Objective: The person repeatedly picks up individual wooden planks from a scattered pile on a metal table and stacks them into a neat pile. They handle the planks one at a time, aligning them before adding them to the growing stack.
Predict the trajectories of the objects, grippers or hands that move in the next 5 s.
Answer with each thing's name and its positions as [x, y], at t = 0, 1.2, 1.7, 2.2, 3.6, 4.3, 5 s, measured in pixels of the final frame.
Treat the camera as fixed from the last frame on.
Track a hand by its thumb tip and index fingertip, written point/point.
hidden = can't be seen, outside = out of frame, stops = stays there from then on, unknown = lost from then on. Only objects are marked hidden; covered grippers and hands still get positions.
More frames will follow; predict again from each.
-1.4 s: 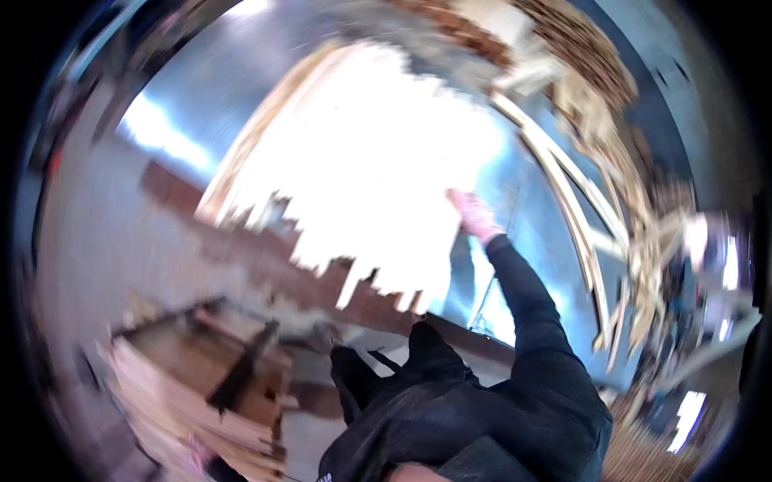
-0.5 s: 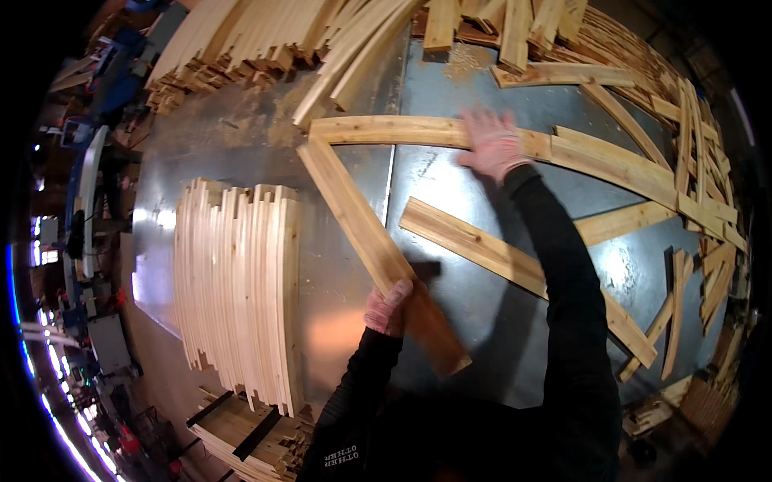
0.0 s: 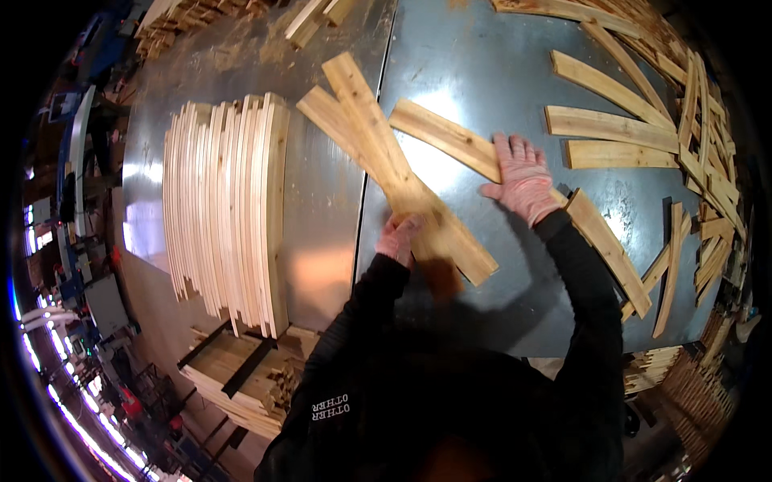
wooden plank: [398, 187] [496, 258] [506, 275] [459, 258] [396, 239] [369, 162] [389, 223]
wooden plank: [386, 163] [456, 238] [475, 263] [443, 247] [387, 229] [390, 226] [393, 221]
wooden plank: [476, 151] [512, 251] [526, 261] [474, 248] [421, 228] stops
wooden plank: [609, 251] [540, 242] [532, 235] stops
wooden plank: [609, 127] [609, 127] [609, 127] [609, 127] [500, 271] [521, 248] [545, 232]
wooden plank: hidden [646, 154] [605, 120] [573, 122] [628, 271] stops
wooden plank: hidden hidden hidden hidden [570, 121] [470, 147] [385, 247]
wooden plank: hidden hidden hidden hidden hidden [668, 151] [640, 154]
left hand: [416, 217]/[414, 208] [510, 262]/[498, 250] [535, 290]/[522, 275] [493, 265]/[478, 253] [413, 256]/[398, 247] [432, 287]/[386, 276] [444, 288]/[393, 279]
right hand: [488, 180]/[501, 133] [556, 266]/[559, 246] [617, 154]/[625, 110] [611, 189]/[613, 160] [613, 156]/[623, 134] [562, 131]/[554, 110] [599, 159]/[596, 133]

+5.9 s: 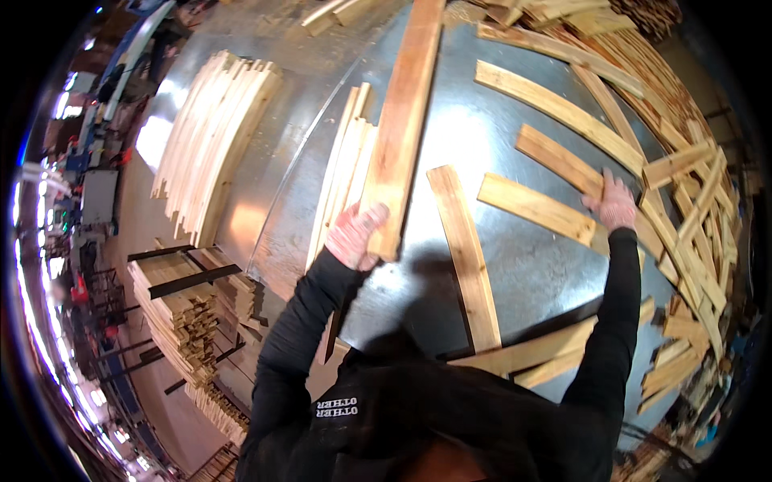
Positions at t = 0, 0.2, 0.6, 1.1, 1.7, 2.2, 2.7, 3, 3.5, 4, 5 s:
wooden plank: [468, 255] [468, 255] [468, 255] [468, 255] [468, 255] [468, 255] [468, 255] [468, 255] [468, 255] [468, 255] [452, 260]
wooden plank: [561, 111] [561, 111] [561, 111] [561, 111] [561, 111] [561, 111] [561, 111] [547, 160] [501, 133] [471, 194] [366, 233]
wooden plank: [404, 120] [340, 67] [359, 1] outside hidden hidden hidden hidden hidden hidden hidden
wooden plank: [579, 172] [576, 176] [579, 190] [577, 207] [458, 175] [459, 213] [387, 42] outside hidden hidden hidden
wooden plank: hidden hidden hidden hidden hidden hidden [646, 225] [646, 225] [646, 225] [521, 211] [380, 238]
left hand: [380, 200]/[391, 211] [314, 153]/[354, 142] [344, 68]/[328, 91] outside [459, 157]/[479, 175] [461, 168]/[461, 166] [386, 131]/[368, 134] [338, 9]/[321, 6] [491, 174]/[517, 190] [476, 233]/[486, 242] [382, 306]/[347, 281]
right hand: [588, 199]/[607, 168] [586, 210]/[607, 183] [588, 221]/[613, 193] [587, 234]/[611, 204] [583, 143]/[605, 128] [527, 253]/[544, 228] [479, 168]/[495, 142] [556, 207]/[586, 177] [529, 142]/[538, 120] [515, 227]/[519, 202] [418, 291]/[457, 262]

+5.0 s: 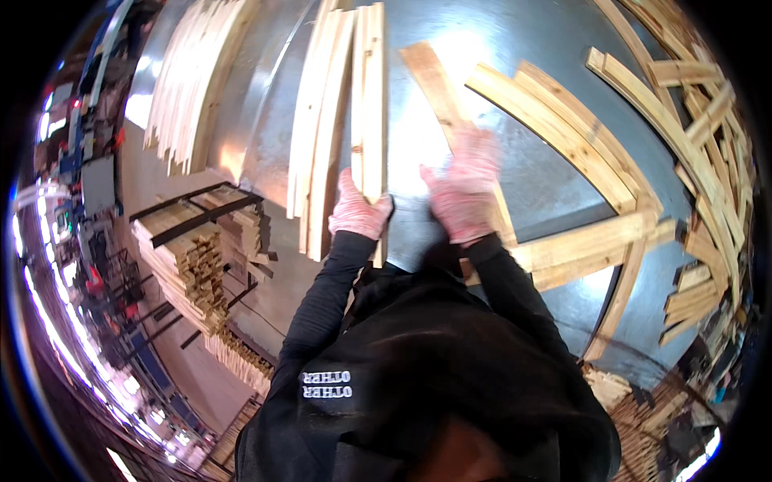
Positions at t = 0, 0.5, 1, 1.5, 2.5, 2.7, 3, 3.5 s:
wooden plank: [458, 139] [373, 122] [366, 131] [366, 131] hidden hidden hidden hidden
wooden plank: [361, 120] [345, 122] [345, 122] [345, 122] hidden hidden hidden hidden
wooden plank: [376, 120] [355, 122] [355, 122] [355, 122] hidden hidden hidden hidden
wooden plank: [663, 127] [663, 127] [494, 0] [525, 77] [413, 123] [408, 97] [389, 67] [376, 86]
wooden plank: hidden hidden [488, 26] [440, 67] [398, 105] stops
left hand: [386, 197]/[344, 175] [306, 157]/[290, 159] [435, 162]/[423, 131] [496, 123]/[446, 83] [408, 187]/[404, 169] [404, 174]/[350, 131] [379, 182]/[356, 142] [370, 174]/[327, 141]
right hand: [423, 168]/[464, 129] [357, 140]/[381, 122] [556, 58]/[558, 23] [550, 104]/[515, 106] [436, 93]/[418, 96] [416, 115]/[428, 111] [511, 18]/outside [445, 17]/[458, 29]

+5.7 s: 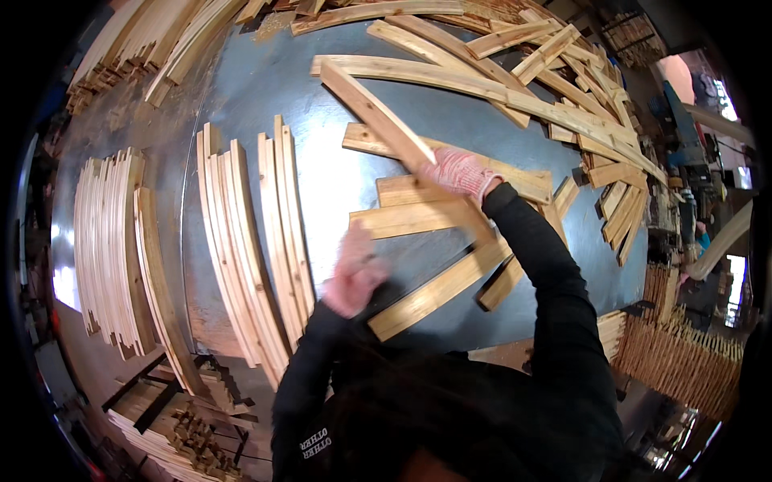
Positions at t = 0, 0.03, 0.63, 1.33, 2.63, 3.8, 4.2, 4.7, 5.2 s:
wooden plank: [404, 145] [397, 155] [357, 215] [308, 227] [305, 241] hidden hidden hidden hidden
wooden plank: [416, 72] [416, 72] [325, 101] [329, 216] [317, 239] hidden hidden hidden hidden
wooden plank: [452, 157] [452, 157] [452, 157] [436, 164] [333, 194] [308, 194] [308, 194] hidden hidden
wooden plank: hidden hidden hidden hidden [354, 107] [387, 136] [362, 158] [332, 205] [313, 216]
wooden plank: hidden hidden hidden hidden [383, 90] [412, 139] [387, 169] [358, 206] [331, 210]
wooden plank: [428, 189] [428, 189] [428, 189] [428, 189] [428, 189] [428, 189] [428, 189] [456, 242] [495, 181]
left hand: [368, 266]/[360, 232] [399, 261]/[394, 229] [404, 262]/[402, 256] [342, 292]/[306, 275] [180, 333]/[148, 321] [404, 214]/[397, 190] [385, 237]/[370, 226] [360, 238]/[319, 230] [339, 276]/[301, 263]
right hand: [419, 175]/[431, 155] [410, 178]/[421, 162] [382, 121]/[391, 121] [444, 173]/[445, 136] [344, 225]/[351, 197] [419, 180]/[417, 165] [457, 157]/[455, 143] [447, 267]/[432, 217] [474, 166]/[479, 156]

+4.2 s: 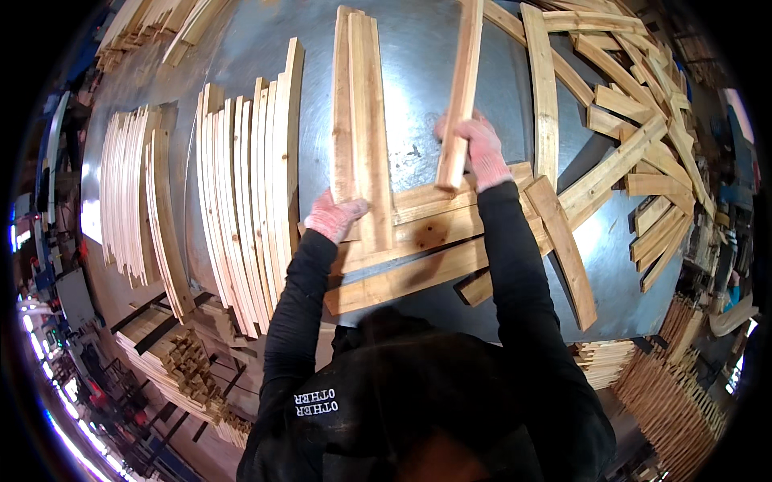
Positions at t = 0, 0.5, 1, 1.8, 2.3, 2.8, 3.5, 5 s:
wooden plank: [416, 277] [416, 277] [416, 277] [450, 316] [467, 172] [315, 176] [314, 171] hidden
wooden plank: [347, 120] [315, 166] [290, 177] hidden hidden hidden hidden hidden
wooden plank: [372, 133] [340, 169] [307, 172] [314, 170] hidden hidden hidden hidden
wooden plank: [434, 199] [430, 219] [475, 155] [581, 216] [581, 216] [581, 216] [581, 216] hidden
wooden plank: [422, 237] [422, 237] [422, 237] [422, 237] [422, 237] [499, 192] [326, 174] hidden
wooden plank: hidden hidden hidden hidden [512, 139] [512, 139] [495, 129] [462, 86]
left hand: [363, 203]/[354, 190] [338, 202]/[305, 189] [313, 237]/[276, 221] [320, 232]/[276, 200] [312, 233]/[271, 206] [326, 245]/[279, 213] [337, 249]/[293, 212] [402, 247]/[377, 208]
right hand: [453, 125]/[458, 110] [429, 245]/[419, 189] [472, 138]/[482, 127] [467, 316]/[452, 290] [449, 183]/[462, 169] [468, 191]/[484, 156] [539, 196]/[562, 161] [476, 97]/[473, 97]

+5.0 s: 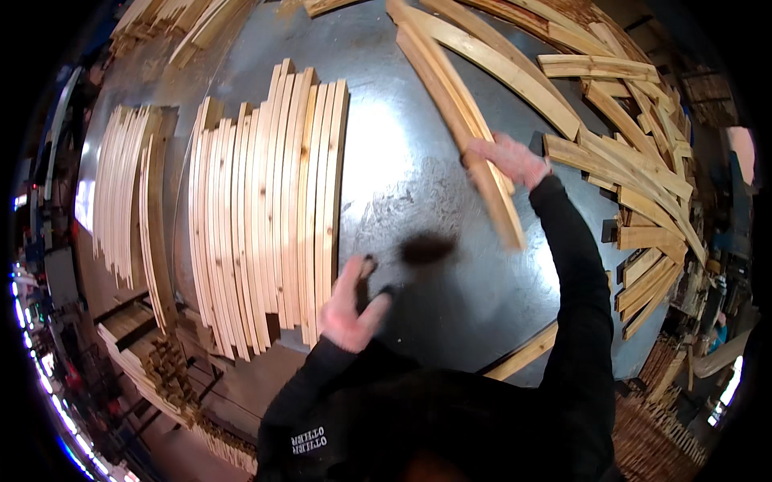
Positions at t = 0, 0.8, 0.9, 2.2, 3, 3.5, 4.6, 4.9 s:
wooden plank: [464, 127] [370, 188] [361, 183] [339, 207] hidden hidden hidden hidden
wooden plank: [501, 66] [389, 72] [387, 83] [397, 210] [351, 206] [351, 206] hidden hidden
wooden plank: [609, 169] [609, 169] [609, 169] [450, 205] [382, 171] [368, 196] [363, 203] [363, 203]
wooden plank: hidden [510, 175] [510, 175] [510, 175] [552, 68] [628, 110] stops
wooden plank: hidden [523, 65] [523, 65] [523, 65] [523, 65] [523, 65] [378, 170] [386, 165]
left hand: [380, 295]/[360, 253] [384, 268]/[359, 253] [376, 269]/[349, 255] [406, 263]/[404, 251] [390, 275]/[362, 247] [395, 293]/[395, 262] [345, 48]/[337, 10] [354, 30]/[343, 9]
right hand: [476, 144]/[474, 142] [400, 121]/[424, 84] [390, 128]/[413, 92] [426, 202]/[424, 198] outside [437, 127]/[452, 113] [378, 290]/[394, 251] [374, 296]/[396, 254]

